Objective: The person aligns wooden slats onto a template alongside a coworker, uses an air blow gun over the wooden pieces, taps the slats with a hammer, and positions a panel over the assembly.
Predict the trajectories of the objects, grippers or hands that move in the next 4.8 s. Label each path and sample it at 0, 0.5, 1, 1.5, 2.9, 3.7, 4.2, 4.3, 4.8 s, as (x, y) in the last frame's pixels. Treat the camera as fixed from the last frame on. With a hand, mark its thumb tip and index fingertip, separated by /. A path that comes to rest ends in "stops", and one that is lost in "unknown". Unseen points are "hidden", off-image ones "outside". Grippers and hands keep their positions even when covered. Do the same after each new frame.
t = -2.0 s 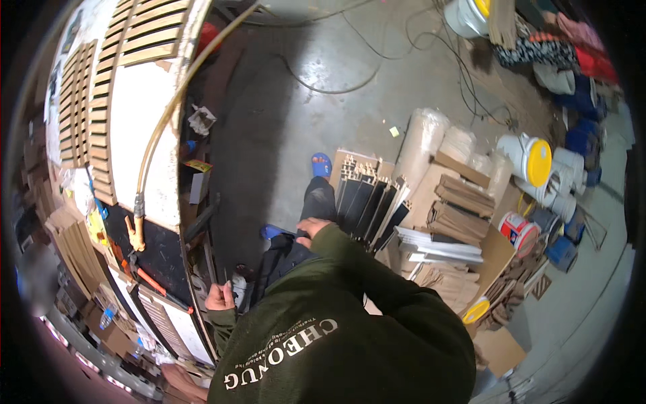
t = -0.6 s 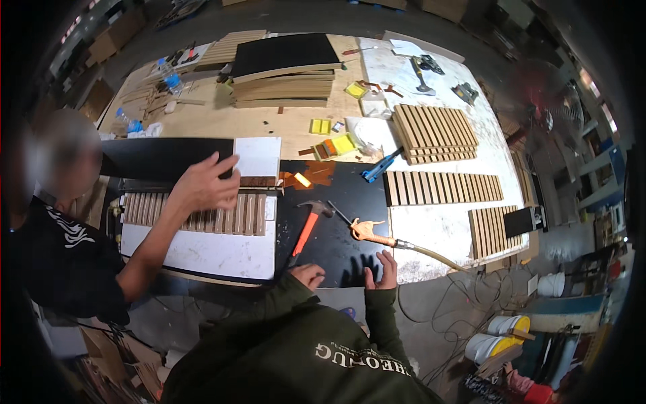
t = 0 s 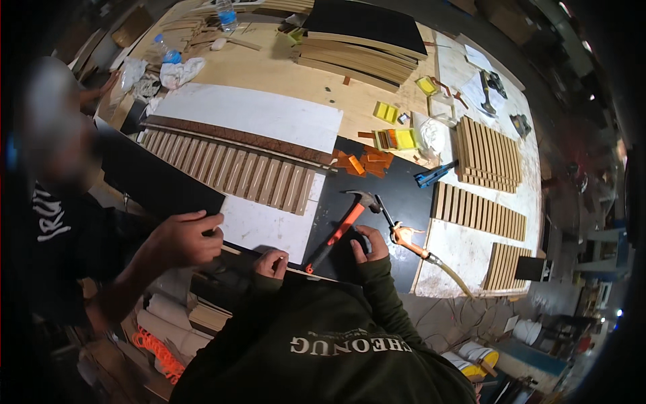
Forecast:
left hand: (285, 259)/(284, 256) (292, 258)/(291, 256) (272, 266)/(264, 260) (291, 247)/(282, 235) (303, 237)/(282, 218) (282, 228)/(258, 217) (246, 203)/(234, 196) (245, 198)/(233, 192) (272, 229)/(266, 226)
right hand: (355, 241)/(360, 227) (379, 233)/(382, 222) (351, 249)/(348, 241) (350, 250)/(348, 246) (350, 252)/(348, 247) (353, 247)/(350, 244) (356, 240)/(355, 235) (357, 239)/(356, 233) (367, 237)/(368, 230)

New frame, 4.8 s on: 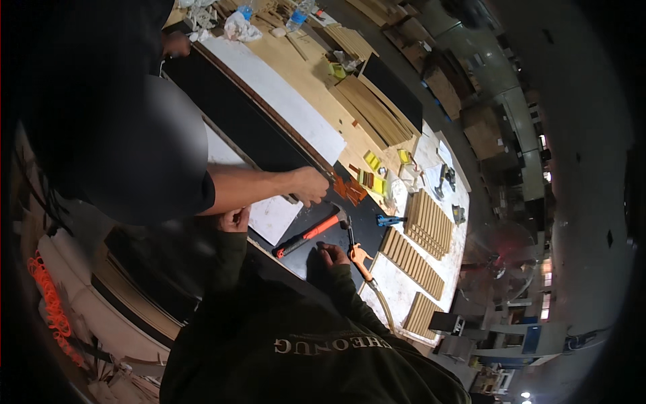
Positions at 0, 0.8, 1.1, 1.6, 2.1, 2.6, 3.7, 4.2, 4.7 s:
left hand: (248, 207)/(242, 202) (292, 203)/(282, 201) (264, 255)/(262, 249) (206, 292)/(203, 286) (205, 299)/(200, 292) (208, 305)/(203, 300) (206, 302)/(202, 295) (214, 302)/(210, 296) (212, 274)/(205, 266)
right hand: (321, 251)/(322, 246) (315, 249)/(318, 243) (298, 202)/(308, 187) (291, 191)/(297, 176) (283, 181)/(289, 166) (275, 176)/(283, 156) (246, 154)/(259, 134) (236, 135)/(246, 115) (286, 187)/(296, 164)

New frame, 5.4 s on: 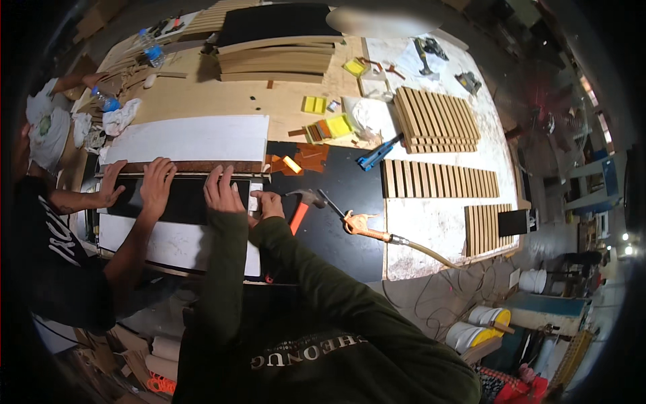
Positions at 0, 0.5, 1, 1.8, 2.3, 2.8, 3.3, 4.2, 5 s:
claw hammer with orange handle: (297, 218) (297, 218) (255, 232) (193, 223) (208, 224) (218, 229) (223, 252) (240, 278) (233, 277)
left hand: (232, 184)/(227, 166) (230, 180)/(220, 165) (254, 248)/(247, 239) (197, 237)/(184, 219) (216, 242)/(203, 221) (224, 246)/(211, 225) (227, 267)/(214, 251) (243, 295)/(235, 276) (235, 303)/(227, 289)
right hand: (243, 218)/(254, 193) (256, 232)/(262, 209) (309, 237)/(313, 228) (236, 229)/(235, 199) (241, 227)/(246, 197) (245, 232)/(252, 203) (250, 231)/(254, 201) (275, 228)/(280, 208) (249, 240)/(245, 226)

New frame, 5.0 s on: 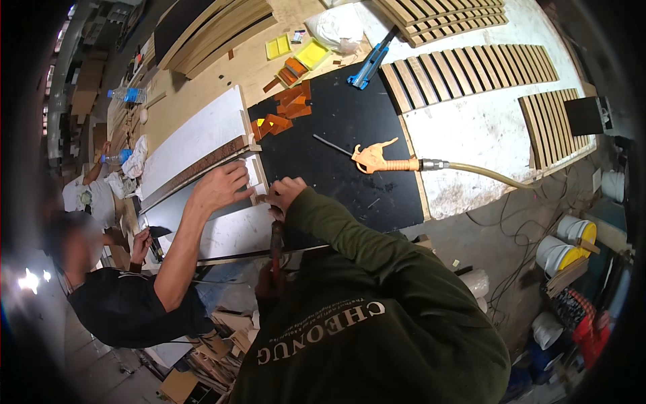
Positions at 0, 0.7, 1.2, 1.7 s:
claw hammer with orange handle: (277, 247) (264, 253) (271, 255) (288, 256)
right hand: (272, 211)/(264, 199) (270, 216)/(255, 201) (274, 216)/(258, 204) (295, 210)/(286, 202)

